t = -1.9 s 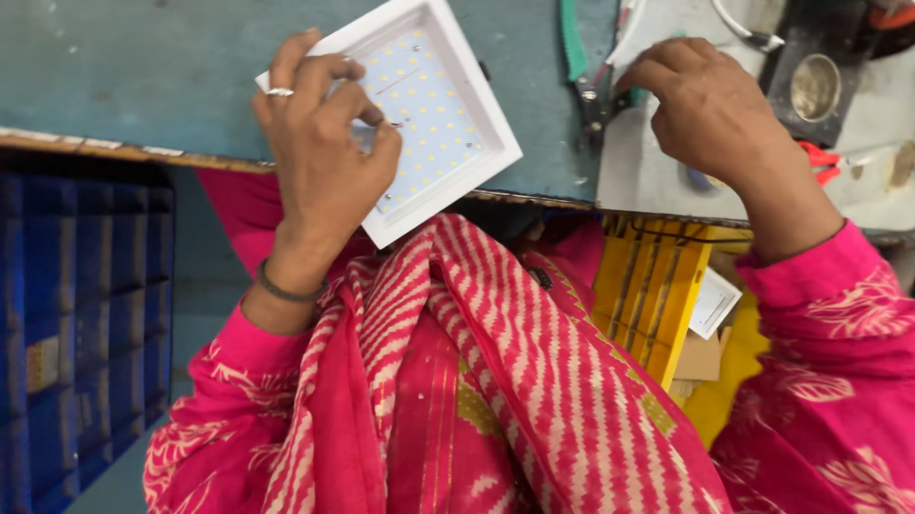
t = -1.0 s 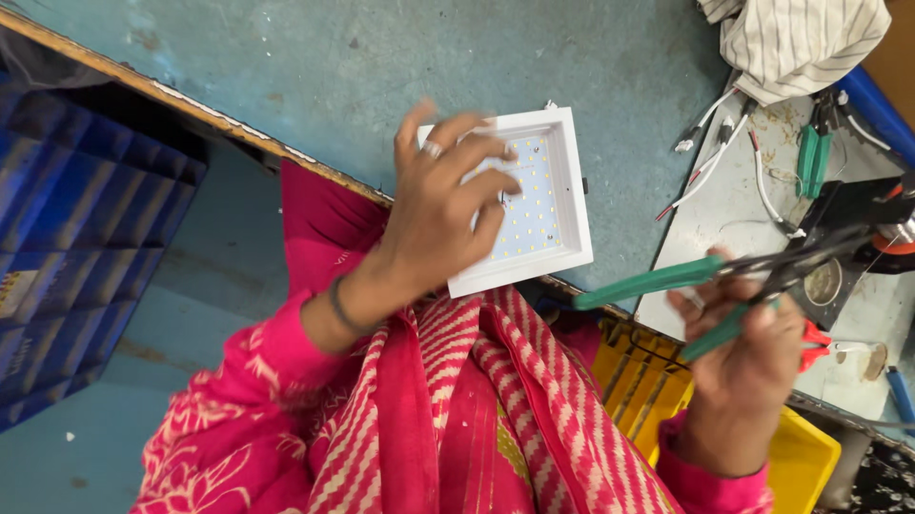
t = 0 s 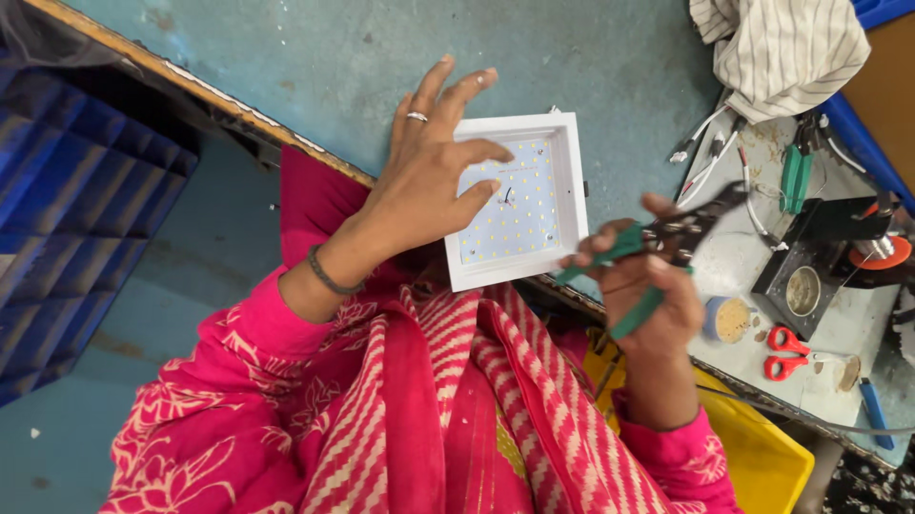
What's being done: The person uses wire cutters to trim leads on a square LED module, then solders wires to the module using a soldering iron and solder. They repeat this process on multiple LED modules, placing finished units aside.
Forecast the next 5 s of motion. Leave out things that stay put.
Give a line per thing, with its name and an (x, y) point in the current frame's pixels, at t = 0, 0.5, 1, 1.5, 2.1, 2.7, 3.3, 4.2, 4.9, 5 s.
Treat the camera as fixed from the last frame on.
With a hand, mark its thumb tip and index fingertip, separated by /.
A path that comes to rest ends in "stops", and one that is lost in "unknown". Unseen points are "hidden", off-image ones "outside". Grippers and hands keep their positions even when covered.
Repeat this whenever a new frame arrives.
square white LED module: (510, 200) (511, 198) (527, 191) (532, 195) stops
green-handled wire cutters: (658, 250) (613, 236) (602, 250) (605, 252) (597, 258) (593, 255) stops
left hand: (495, 193)/(501, 169) (508, 203)/(507, 202) (531, 202)/(522, 192) (524, 198)/(512, 202) (529, 191)/(517, 199) (535, 187)/(523, 193) (532, 203)/(524, 200) stops
right hand: (662, 264)/(652, 200) (617, 247)/(598, 193) (605, 265)/(582, 212) (606, 262)/(563, 235) (599, 273)/(562, 263) (595, 269)/(560, 257) (582, 265)/(553, 257) (586, 266)/(557, 259) (586, 268)/(574, 256) (589, 272)/(577, 263)

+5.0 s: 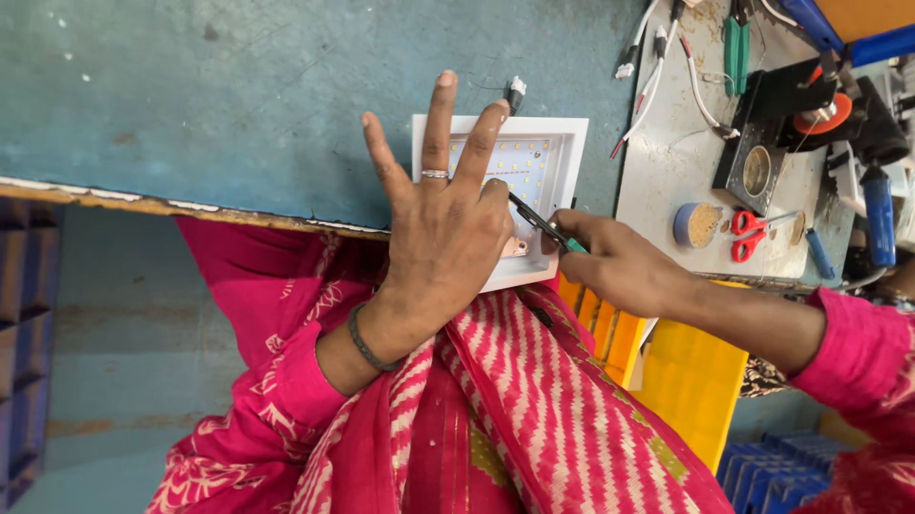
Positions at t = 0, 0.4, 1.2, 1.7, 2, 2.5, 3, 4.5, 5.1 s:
green-handled wire cutters: (563, 240) (748, 149) (621, 244) (619, 254) (590, 267) (570, 252) (572, 244) (553, 240) (554, 237)
left hand: (504, 212)/(480, 217) (490, 208)/(478, 227) (486, 192)/(487, 185) (499, 223)/(502, 215) (501, 220)/(483, 211) (480, 217)/(473, 211) (481, 211)/(472, 210) (477, 207)/(471, 200) (477, 204)/(471, 199)
right hand: (570, 265)/(553, 251) (689, 155)/(704, 148) (622, 277)/(579, 226) (619, 290)/(573, 238) (597, 297)/(547, 269) (570, 275)/(529, 258) (566, 269)/(535, 254) (540, 267)/(528, 250) (554, 262)/(552, 252)

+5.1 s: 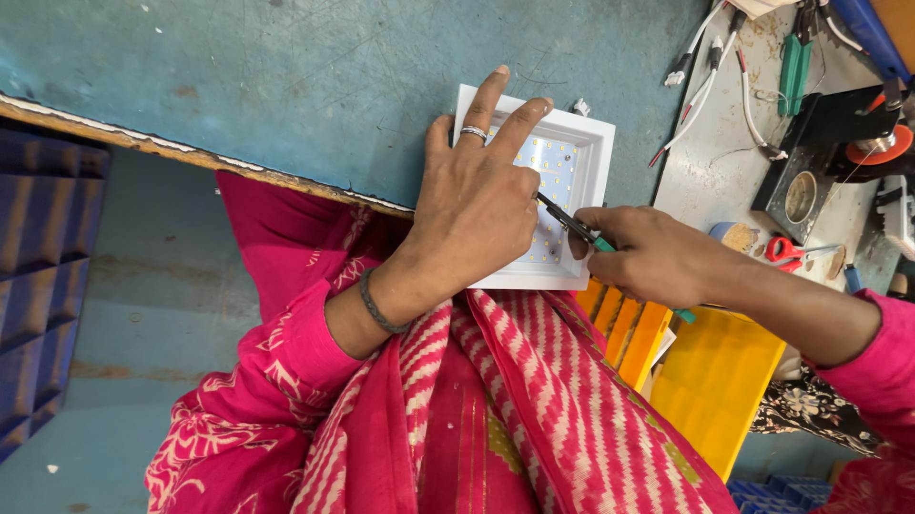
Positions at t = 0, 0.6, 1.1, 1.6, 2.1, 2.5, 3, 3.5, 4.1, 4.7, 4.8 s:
square white LED module: (529, 191) (522, 250) (536, 242) (569, 220) (575, 210) (581, 205) (580, 206) (579, 207) (598, 205) (588, 201) (588, 202)
green-handled wire cutters: (596, 240) (846, 154) (679, 117) (555, 34) stops
small blue tin of flux: (733, 237) (733, 237) (733, 237) (733, 237) (733, 237) (733, 237) (733, 237) (733, 237) (725, 265) (620, 234) (619, 235)
left hand: (520, 200)/(514, 195) (522, 227)/(514, 232) (538, 234)/(527, 228) (564, 222)/(552, 218) (569, 227)/(559, 225) (561, 211)/(551, 205) (580, 229)/(584, 218) (584, 223)/(577, 214) (569, 221)/(567, 219) (573, 220)/(562, 220) (577, 222)/(564, 219)
right hand: (592, 266)/(591, 257) (749, 181)/(747, 151) (645, 154)/(635, 76) (660, 116)/(697, 42) (608, 254)/(656, 194) (609, 252)/(651, 201) (607, 247)/(654, 205) (787, 285)/(764, 283) (685, 271)/(809, 284) (588, 253)/(712, 218) (586, 253)/(711, 219)

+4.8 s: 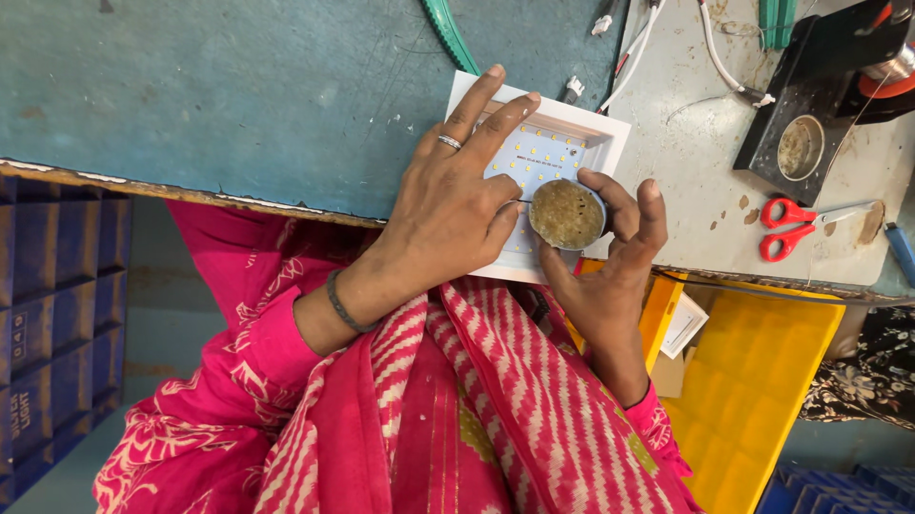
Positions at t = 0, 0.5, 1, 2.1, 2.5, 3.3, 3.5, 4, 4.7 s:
small blue tin of flux: (568, 214) (561, 222) (577, 221) (696, 204) stops
blue-handled soldering iron: outside outside outside outside outside (678, 293) (671, 289) (680, 295) (682, 294)
right hand: (542, 238)/(649, 185) (536, 242)/(629, 197) (547, 243)/(654, 197) (836, 237)/(821, 230) outside (723, 296)/(707, 284) (714, 290)/(696, 280) (724, 297)/(711, 288) (728, 292)/(717, 285)

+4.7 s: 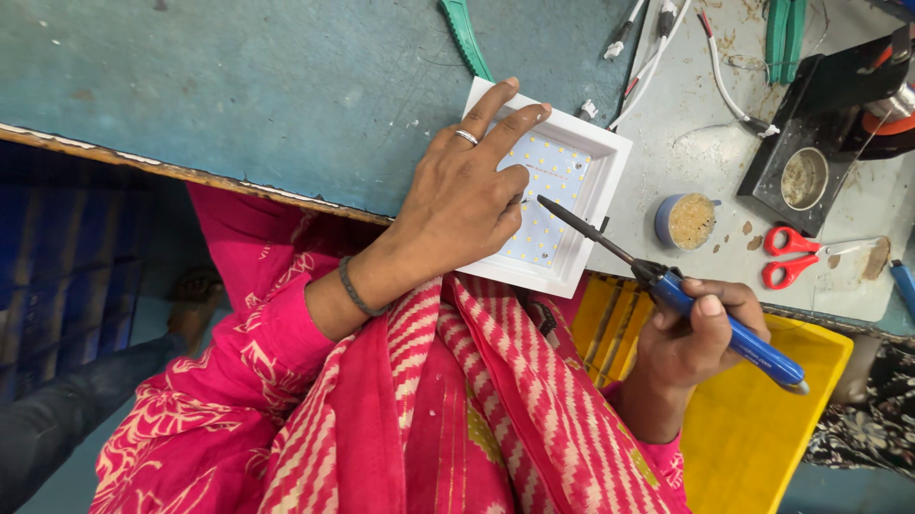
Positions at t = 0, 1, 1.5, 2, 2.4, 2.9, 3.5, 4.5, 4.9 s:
square white LED module: (530, 188) (530, 192) (528, 191) (526, 189) (527, 189) (522, 188) (521, 102) (539, 148) (539, 153)
blue-handled soldering iron: (669, 290) (665, 293) (655, 289) (661, 289) (661, 288) (678, 290) (767, 336) (683, 167) (632, 135)
left hand: (511, 201)/(502, 197) (508, 201)/(506, 195) (508, 202)/(502, 196) (508, 201)/(502, 195) (509, 203)/(504, 195) (503, 199)/(512, 172) (498, 7)/outside (475, 104)/(518, 79) (530, 175)/(538, 163)
right hand: (715, 303)/(705, 297) (712, 305)/(697, 302) (699, 298)/(679, 295) (709, 300)/(688, 293) (706, 298)/(683, 295) (727, 303)/(717, 297) (821, 371)/(796, 317) (658, 195)/(689, 143) (586, 205)/(606, 149)

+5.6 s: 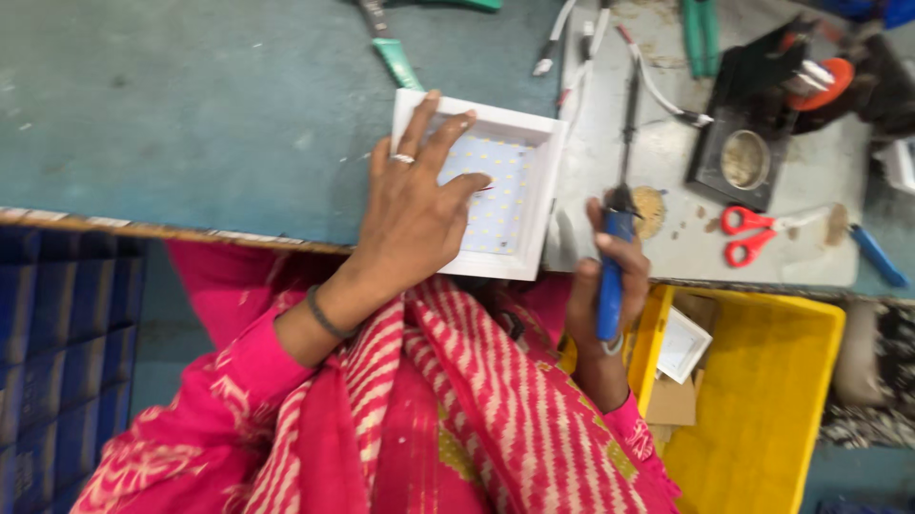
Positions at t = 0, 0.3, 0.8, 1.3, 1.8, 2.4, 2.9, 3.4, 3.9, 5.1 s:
square white LED module: (475, 186) (495, 203) (488, 208) (487, 214) stops
small blue tin of flux: (643, 213) (643, 213) (632, 231) (538, 244) (528, 244) (557, 242) (643, 229) (625, 232) stops
blue-handled soldering iron: (618, 226) (727, 229) (725, 223) (613, 219) (601, 220) (643, 226) (739, 238) (657, 308) (617, 308) (625, 307)
left hand: (460, 203)/(475, 189) (512, 226)/(509, 216) (491, 227)/(485, 225) (489, 237)/(484, 228) (485, 233)/(484, 225) (490, 232)/(483, 229) (483, 227)/(476, 224) (481, 229)/(478, 222) stops
right hand: (582, 257)/(603, 235) (622, 251)/(699, 236) (598, 252)/(695, 237) (528, 274)/(586, 238) (519, 273)/(573, 243) (547, 268)/(621, 241) (628, 248)/(715, 248) (695, 332)/(716, 317) (648, 325)/(645, 311) (658, 326)/(656, 310)

